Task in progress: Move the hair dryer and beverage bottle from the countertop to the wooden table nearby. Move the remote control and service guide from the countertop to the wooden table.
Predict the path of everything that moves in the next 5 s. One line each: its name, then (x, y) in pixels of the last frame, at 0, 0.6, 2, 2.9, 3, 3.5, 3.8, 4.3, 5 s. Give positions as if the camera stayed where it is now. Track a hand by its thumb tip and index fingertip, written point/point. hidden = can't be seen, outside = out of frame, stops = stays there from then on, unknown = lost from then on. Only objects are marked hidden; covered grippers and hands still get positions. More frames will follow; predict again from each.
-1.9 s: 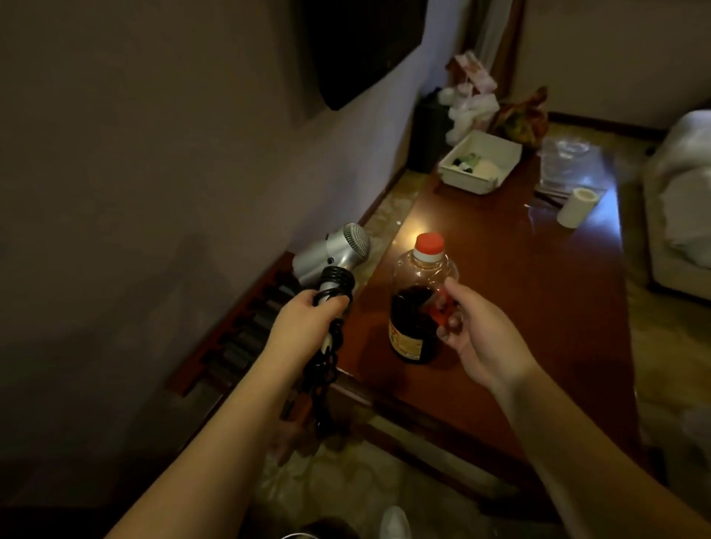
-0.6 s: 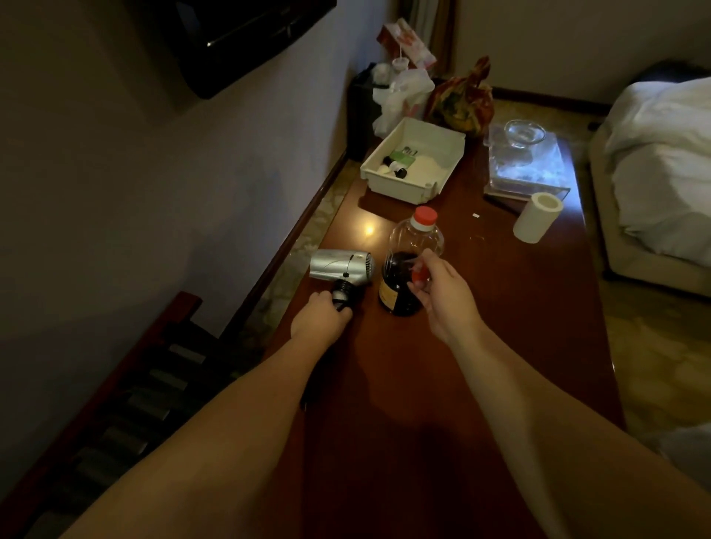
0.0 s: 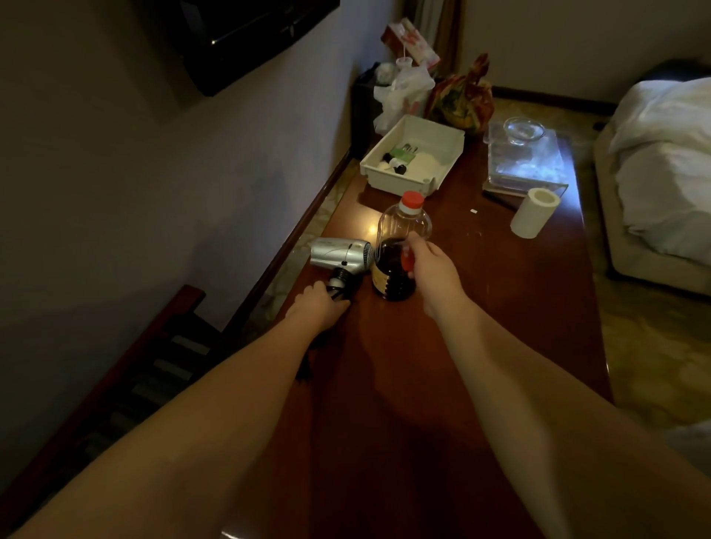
left hand: (347, 300)/(322, 289) (220, 385)/(218, 374) unknown
right hand: (413, 231)/(406, 239) (334, 346)/(339, 348) unknown

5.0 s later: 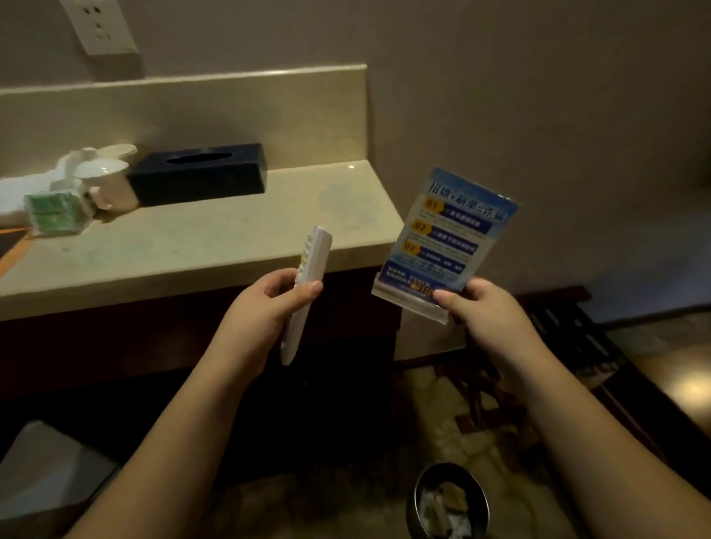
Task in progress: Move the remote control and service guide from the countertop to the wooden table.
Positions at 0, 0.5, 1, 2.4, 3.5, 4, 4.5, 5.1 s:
white remote control: (306, 293) (566, 348) outside outside outside outside outside outside
blue service guide stand: (444, 244) outside outside outside outside outside stops
left hand: (329, 280)/(316, 271) (581, 343)/(568, 332) outside outside outside outside outside (704, 438)/(665, 413)
right hand: (435, 285)/(435, 277) (689, 406)/(685, 390) outside outside outside outside outside outside

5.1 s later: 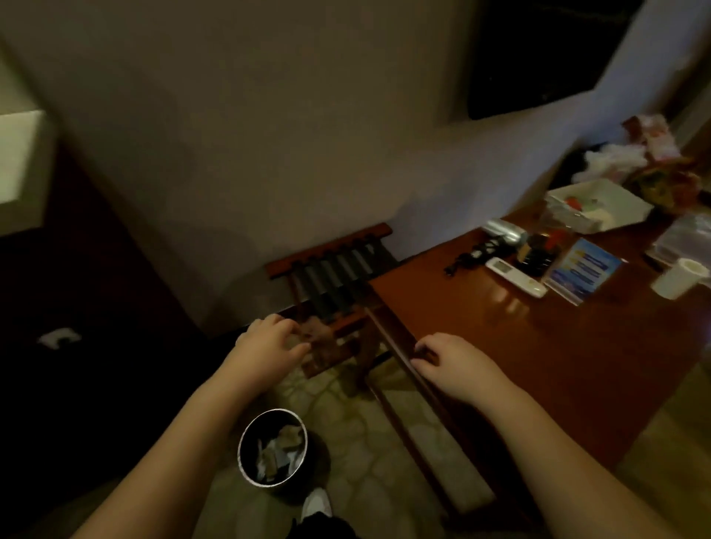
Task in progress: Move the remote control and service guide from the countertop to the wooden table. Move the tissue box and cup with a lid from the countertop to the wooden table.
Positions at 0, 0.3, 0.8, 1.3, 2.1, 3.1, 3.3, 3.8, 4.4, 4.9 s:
left hand: (310, 338)/(301, 325) (150, 395)/(138, 377) outside outside outside outside outside outside outside outside
right hand: (409, 356)/(408, 345) (280, 377)/(284, 362) outside outside outside outside outside outside outside outside

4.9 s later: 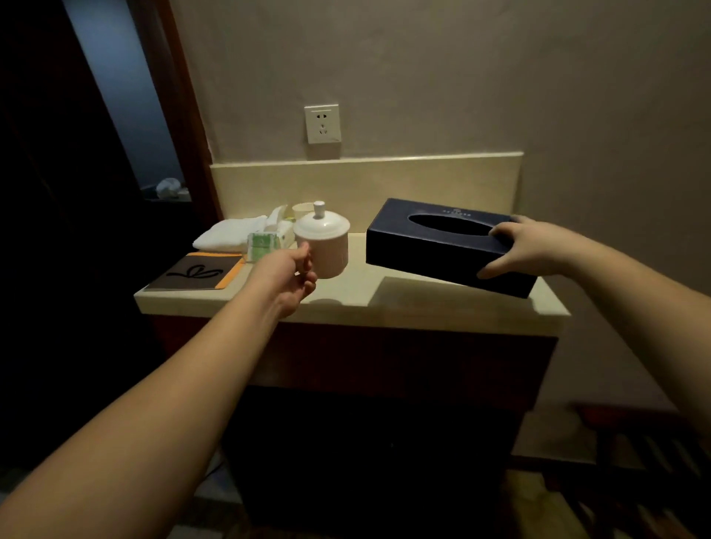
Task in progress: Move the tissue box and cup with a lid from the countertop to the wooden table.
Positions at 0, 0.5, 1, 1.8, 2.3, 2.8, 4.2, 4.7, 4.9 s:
dark blue tissue box: (450, 244) (710, 343) outside hidden hidden hidden hidden hidden hidden
white lidded cup: (322, 241) (495, 284) outside outside outside outside outside outside outside
left hand: (310, 247)/(313, 256) (469, 290)/(469, 304) outside outside outside outside outside outside outside
right hand: (477, 271)/(487, 231) outside outside unknown

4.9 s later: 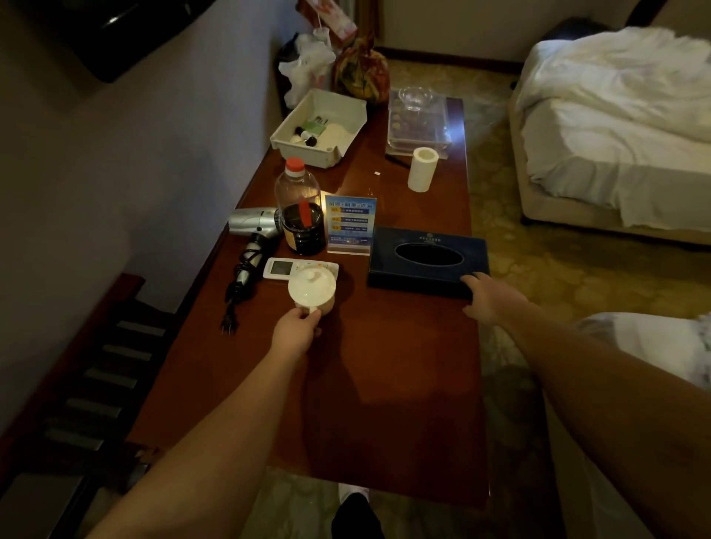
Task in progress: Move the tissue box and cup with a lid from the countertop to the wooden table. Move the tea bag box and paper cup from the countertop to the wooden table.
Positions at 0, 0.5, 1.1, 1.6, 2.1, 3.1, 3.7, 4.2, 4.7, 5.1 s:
left hand: (316, 308)/(313, 308) (231, 338)/(232, 342) outside unknown
right hand: (464, 306)/(464, 273) (447, 324)/(449, 314) outside unknown

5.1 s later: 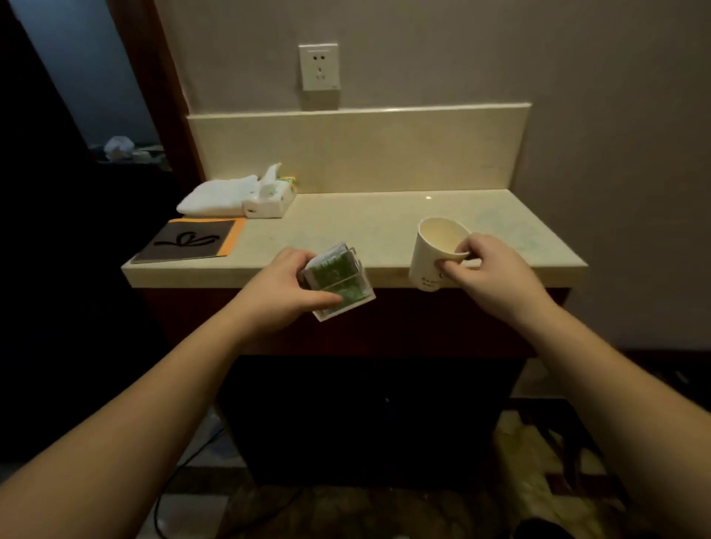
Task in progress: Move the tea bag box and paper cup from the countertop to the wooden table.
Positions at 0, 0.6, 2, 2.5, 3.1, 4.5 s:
clear box of green tea bags: (338, 281) (576, 420) outside outside outside outside
white paper cup: (437, 255) (708, 474) outside outside outside outside
left hand: (339, 296)/(328, 268) (572, 440)/(556, 384) outside outside outside outside
right hand: (440, 260)/(455, 264) (701, 494)/outside outside outside outside outside

